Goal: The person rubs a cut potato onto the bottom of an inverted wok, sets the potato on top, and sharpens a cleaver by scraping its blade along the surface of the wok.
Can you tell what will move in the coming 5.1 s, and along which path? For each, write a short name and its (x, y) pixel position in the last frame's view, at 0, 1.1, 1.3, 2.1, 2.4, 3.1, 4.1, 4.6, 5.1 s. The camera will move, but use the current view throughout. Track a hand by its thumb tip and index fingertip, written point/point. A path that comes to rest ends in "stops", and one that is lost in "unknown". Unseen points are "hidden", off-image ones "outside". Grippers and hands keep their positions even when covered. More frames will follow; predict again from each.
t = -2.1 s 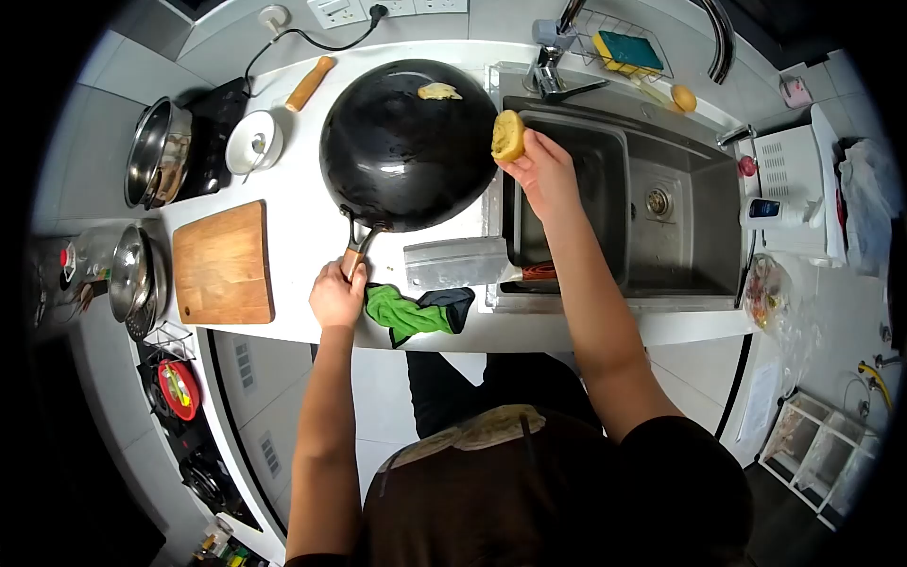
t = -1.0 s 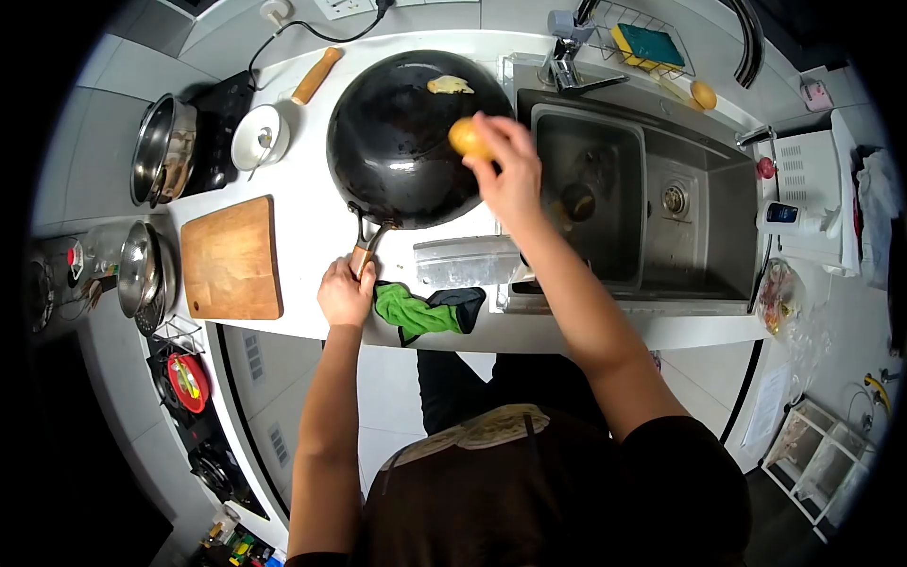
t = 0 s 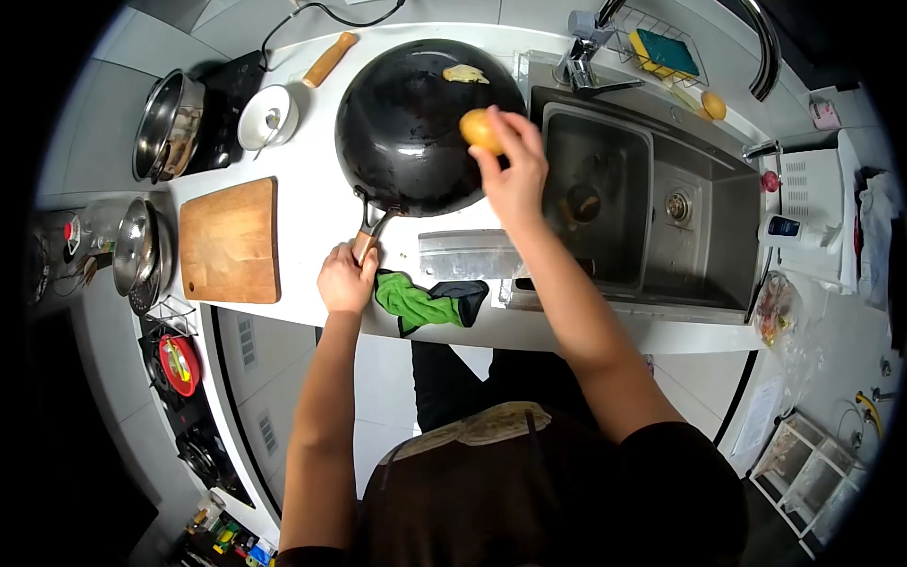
cut potato half: (482, 130) (503, 148) (472, 135) (497, 150) (505, 141) (488, 161) (482, 167) (518, 149) (471, 200)
right hand: (477, 148)/(492, 110) (496, 167)/(516, 132) (470, 154)/(484, 115) (491, 167)/(507, 130) (495, 156)/(521, 123) (479, 178)/(496, 149) (477, 181)/(496, 158) (504, 165)/(528, 149) (459, 218)/(485, 195)

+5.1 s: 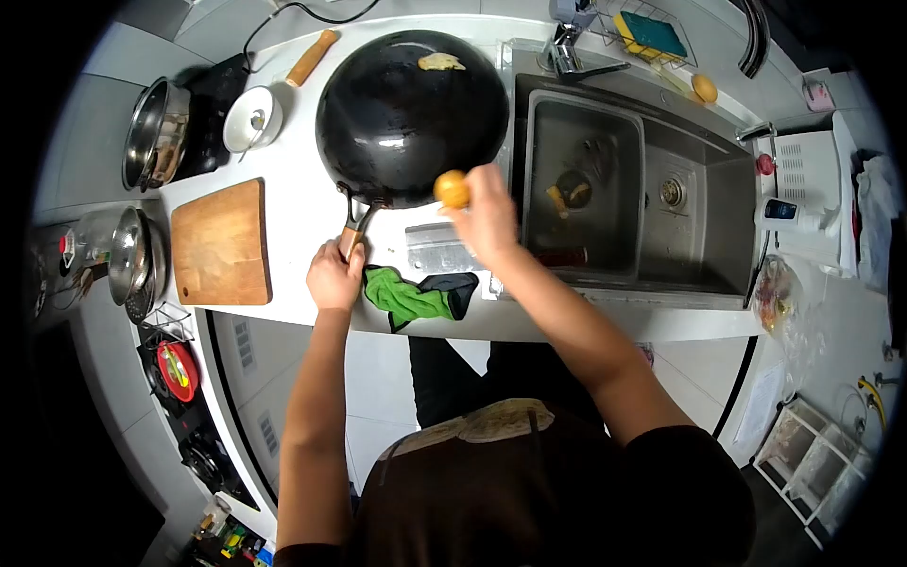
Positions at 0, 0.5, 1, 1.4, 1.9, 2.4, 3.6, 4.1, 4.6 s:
cut potato half: (452, 190) (502, 144) (514, 123) (431, 197) (420, 90) stops
steel cleaver with reddish-brown handle: (453, 249) (453, 249) (453, 249) (453, 249) (453, 249) (453, 249) (396, 229) (397, 229) (416, 193)
black wok with wooden handle: (411, 119) (411, 119) (412, 120) (411, 118) (410, 119) (411, 117) (416, 132) stops
left hand: (359, 246)/(343, 257) (359, 245)/(344, 255) (360, 244)/(343, 249) (359, 245)/(343, 252) (359, 245)/(343, 253) (360, 242)/(340, 248) (361, 260)/(348, 256) (361, 266)/(349, 256) (364, 252)/(346, 267)
right hand: (444, 209)/(469, 185) (498, 160)/(513, 138) (511, 134)/(523, 114) (434, 217)/(441, 205) (432, 98)/(416, 68) (512, 215)/(522, 192) (448, 206)/(448, 201) (443, 200)/(448, 201) (464, 184)/(469, 185)

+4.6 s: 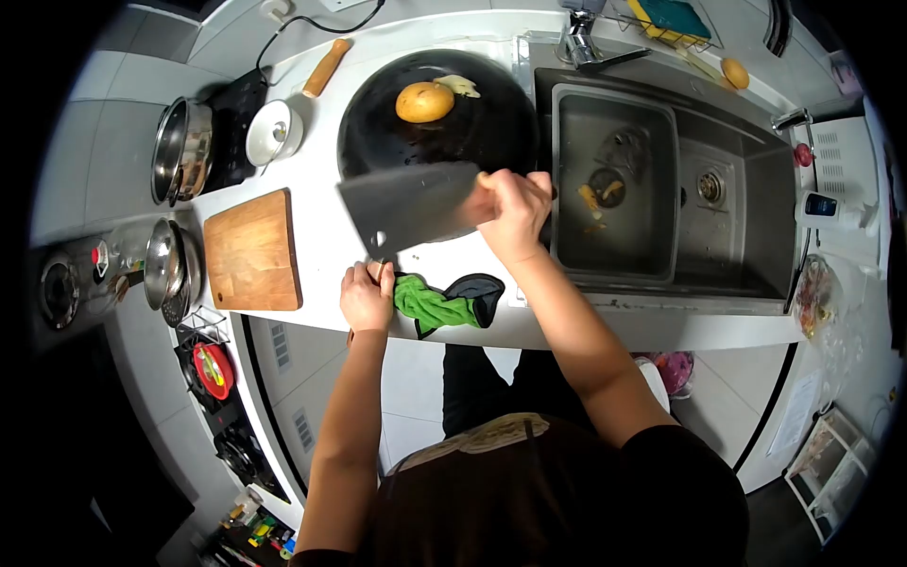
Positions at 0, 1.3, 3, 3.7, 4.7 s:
steel cleaver with reddish-brown handle: (421, 204) (431, 203) (426, 207) (432, 229) (507, 235)
left hand: (388, 259)/(371, 273) (386, 276)/(370, 270) (380, 277)/(366, 270) (386, 271)/(372, 261) (386, 264)/(367, 277)
right hand: (480, 188)/(484, 191) (486, 181)/(489, 184) (475, 188)/(481, 187) (470, 192)/(476, 194) (534, 221)/(557, 187)

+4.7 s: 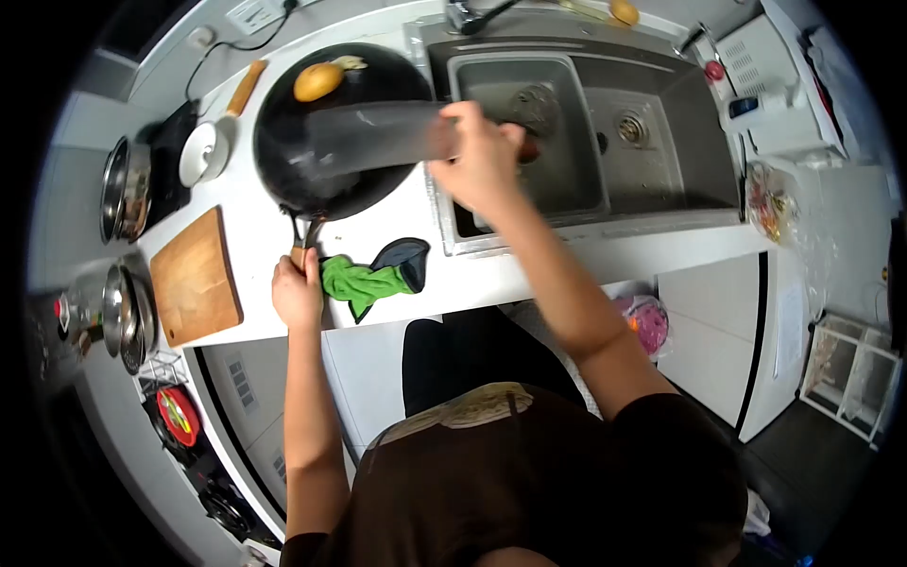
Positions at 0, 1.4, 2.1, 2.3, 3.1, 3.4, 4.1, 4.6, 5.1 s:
steel cleaver with reddish-brown handle: (388, 136) (326, 186) (321, 194) (322, 183) (331, 165) (329, 177) (338, 164) (325, 196) (335, 151)
right hand: (438, 160)/(449, 117) (374, 156)/(378, 162) (376, 156)/(378, 162) (375, 154)/(379, 163) (387, 145)/(390, 154) (383, 149)/(385, 156) (392, 144)/(395, 151) (375, 160)/(381, 169) (392, 146)/(394, 150)

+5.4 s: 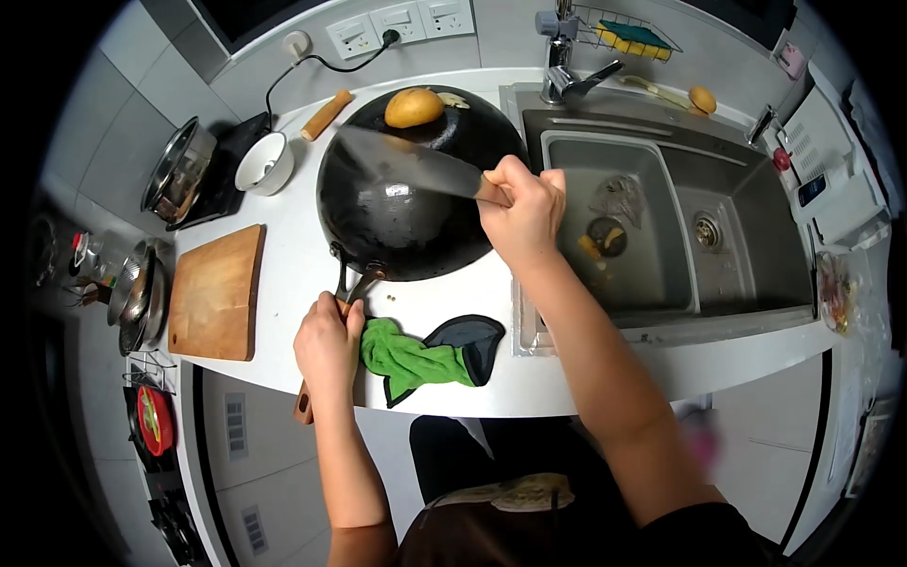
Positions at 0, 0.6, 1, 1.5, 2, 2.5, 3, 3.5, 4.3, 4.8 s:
steel cleaver with reddish-brown handle: (422, 166) (430, 165) (415, 226) (427, 204) (449, 163) (439, 198) (512, 92) (443, 203) (451, 209) (475, 183)
right hand: (490, 182)/(496, 192) (494, 184)/(501, 190) (491, 206)/(500, 213) (505, 198)/(507, 199) (517, 182)/(527, 188) (517, 198)/(522, 202) (544, 143)/(564, 158) (522, 226)/(524, 216) (532, 221)/(539, 219) (540, 215)/(548, 211)

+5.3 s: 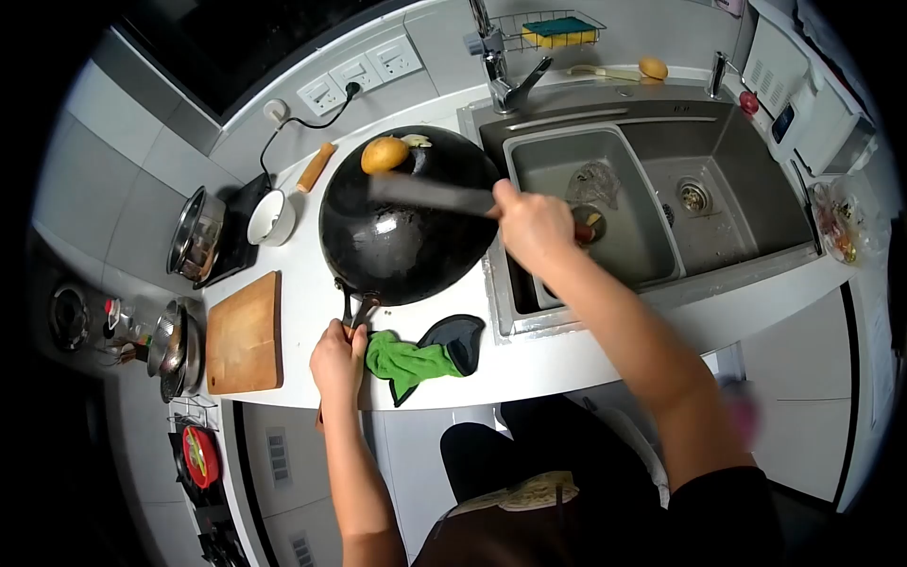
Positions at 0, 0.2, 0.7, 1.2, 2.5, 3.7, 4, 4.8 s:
steel cleaver with reddish-brown handle: (439, 196) (414, 228) (457, 181) (426, 211) (433, 199) (437, 189) (426, 210) (441, 194)
right hand: (496, 208)/(502, 204) (488, 225)/(491, 221) (511, 206)/(515, 202) (489, 219)/(495, 215) (497, 207)/(499, 202) (503, 201)/(504, 194) (496, 211)/(496, 210) (498, 200)/(502, 196)

